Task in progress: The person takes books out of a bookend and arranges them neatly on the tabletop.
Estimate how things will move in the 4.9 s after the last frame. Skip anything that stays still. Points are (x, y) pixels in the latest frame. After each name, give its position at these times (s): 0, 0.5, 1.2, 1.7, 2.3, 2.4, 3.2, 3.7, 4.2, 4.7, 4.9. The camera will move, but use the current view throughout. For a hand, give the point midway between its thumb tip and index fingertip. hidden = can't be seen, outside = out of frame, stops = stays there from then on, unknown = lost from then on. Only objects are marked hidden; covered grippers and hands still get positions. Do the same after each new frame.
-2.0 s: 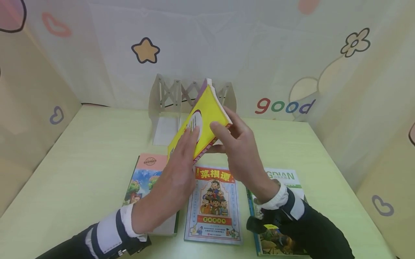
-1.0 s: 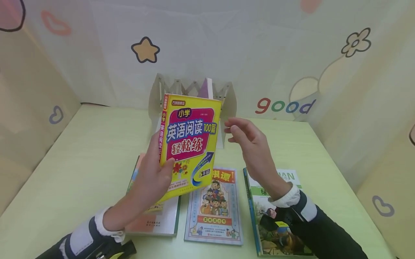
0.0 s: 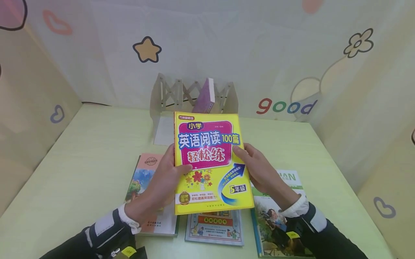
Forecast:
yellow English reading workbook: (211, 161) (220, 166) (231, 174) (248, 175) (272, 181) (275, 183) (290, 193) (291, 203) (291, 206) (289, 207) (288, 208)
left hand: (195, 151) (203, 155) (212, 162) (201, 151) (171, 129) (166, 124) (147, 93) (152, 89) (156, 90) (159, 93) (160, 94)
right hand: (233, 146) (233, 153) (243, 157) (260, 160) (280, 166) (283, 168) (297, 178) (298, 186) (298, 189) (295, 189) (295, 193)

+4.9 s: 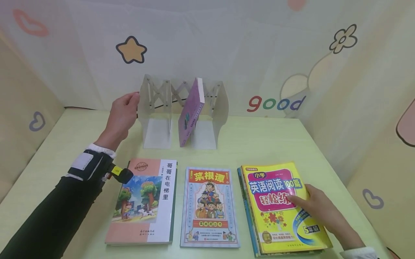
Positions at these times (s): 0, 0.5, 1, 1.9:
right hand: (288, 190) (288, 192) (287, 184) (284, 162)

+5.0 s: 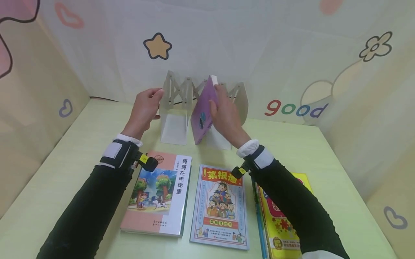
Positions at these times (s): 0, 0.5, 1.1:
purple paperback book: (204, 111) (203, 115) (213, 119)
right hand: (215, 96) (212, 109) (229, 117)

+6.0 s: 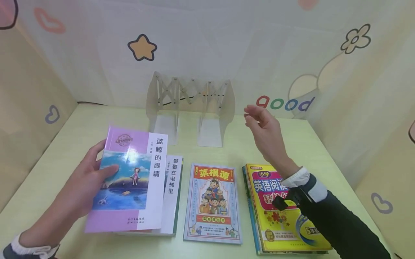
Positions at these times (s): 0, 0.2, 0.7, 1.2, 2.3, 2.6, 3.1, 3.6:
purple paperback book: (130, 178) (128, 182) (127, 186) (142, 182) (152, 186) (152, 189) stops
left hand: (122, 148) (122, 152) (122, 155) (137, 153) (149, 161) (149, 165) (148, 168) (146, 168)
right hand: (246, 114) (242, 106) (231, 99) stops

